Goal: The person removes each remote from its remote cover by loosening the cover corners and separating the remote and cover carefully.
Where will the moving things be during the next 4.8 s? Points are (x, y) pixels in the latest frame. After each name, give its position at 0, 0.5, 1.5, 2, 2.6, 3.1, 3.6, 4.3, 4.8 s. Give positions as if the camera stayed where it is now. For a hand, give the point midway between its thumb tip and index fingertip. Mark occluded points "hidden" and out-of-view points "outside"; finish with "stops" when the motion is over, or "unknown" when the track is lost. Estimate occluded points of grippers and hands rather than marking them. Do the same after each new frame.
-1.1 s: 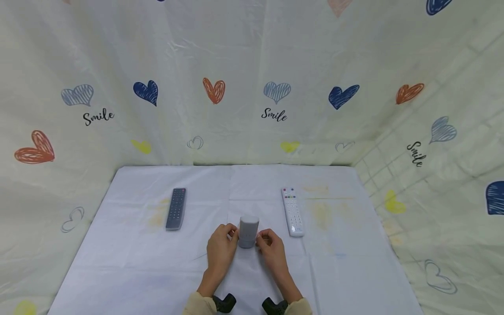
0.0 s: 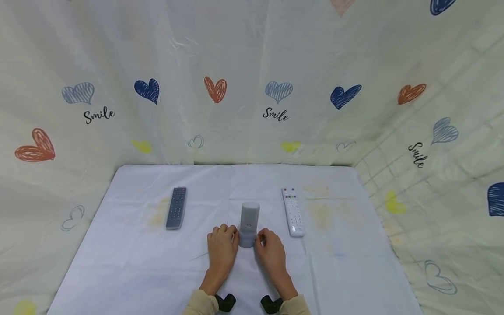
white remote with colorful buttons: (249, 223) (249, 229) (253, 232) (249, 228) (250, 230) (249, 227) (249, 232) (250, 216) (239, 211)
left hand: (244, 234) (243, 238) (254, 238) (252, 235) (250, 240) (249, 239) (249, 243) (251, 232) (251, 227)

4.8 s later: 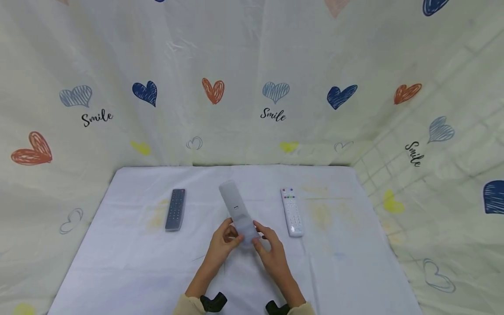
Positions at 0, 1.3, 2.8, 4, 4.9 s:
white remote with colorful buttons: (238, 212) (228, 228) (217, 225) (211, 226) (211, 226)
translucent remote cover: (247, 234) (236, 253) (232, 254) (231, 260) (231, 261)
left hand: (250, 227) (230, 211) (216, 204) (210, 206) (208, 206)
right hand: (259, 232) (249, 249) (248, 256) (246, 264) (246, 267)

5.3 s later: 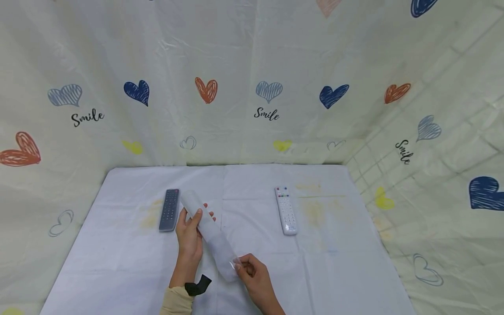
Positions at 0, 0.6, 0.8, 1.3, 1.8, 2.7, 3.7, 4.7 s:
white remote with colorful buttons: (204, 226) (203, 225) (201, 224) (203, 225) (203, 225) (202, 224) (192, 224) (187, 239)
translucent remote cover: (225, 261) (225, 262) (223, 262) (223, 263) (223, 263) (226, 265) (235, 251) (238, 194)
left hand: (202, 205) (201, 205) (198, 204) (200, 204) (202, 205) (199, 204) (190, 208) (185, 223)
right hand: (240, 266) (241, 268) (238, 266) (234, 258) (235, 261) (239, 264) (249, 252) (250, 195)

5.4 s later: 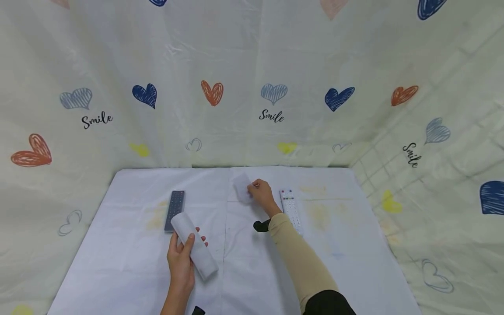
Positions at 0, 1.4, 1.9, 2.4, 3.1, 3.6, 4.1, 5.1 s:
white remote with colorful buttons: (194, 247) (207, 235) (217, 229) (222, 229) (232, 231) (239, 242) (243, 251) (245, 239)
left hand: (192, 228) (207, 218) (222, 215) (228, 216) (227, 220) (238, 237) (245, 245) (246, 240)
right hand: (256, 188) (261, 195) (254, 216) (238, 240) (247, 239) (257, 237) (258, 237) (257, 230)

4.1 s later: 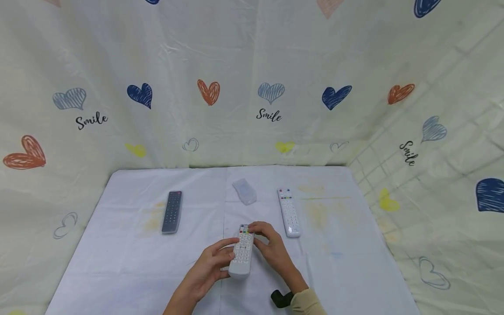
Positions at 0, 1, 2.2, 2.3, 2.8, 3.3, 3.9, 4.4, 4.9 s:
white remote with colorful buttons: (242, 251) (242, 240) (240, 237) (239, 236) (240, 235) (241, 229) (242, 231) (240, 225) (240, 225)
left hand: (243, 245) (244, 240) (241, 235) (241, 235) (243, 233) (244, 228) (246, 224) (272, 222) (283, 217)
right hand: (256, 237) (255, 230) (255, 229) (255, 229) (255, 228) (257, 223) (260, 225) (291, 218) (308, 221)

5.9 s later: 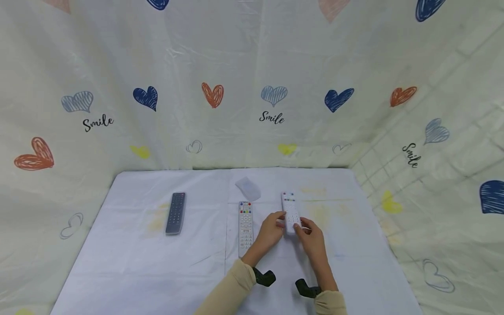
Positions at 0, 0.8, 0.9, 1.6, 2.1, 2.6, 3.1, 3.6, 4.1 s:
white remote in clear sleeve: (291, 213) (294, 217) (293, 221) (279, 241) (263, 254) (256, 261) (257, 265) stops
left hand: (290, 222) (301, 218) (300, 217) (287, 222) (276, 229) (268, 236) (268, 240) stops
right hand: (305, 222) (314, 216) (313, 217) (299, 219) (284, 227) (278, 231) (279, 233) stops

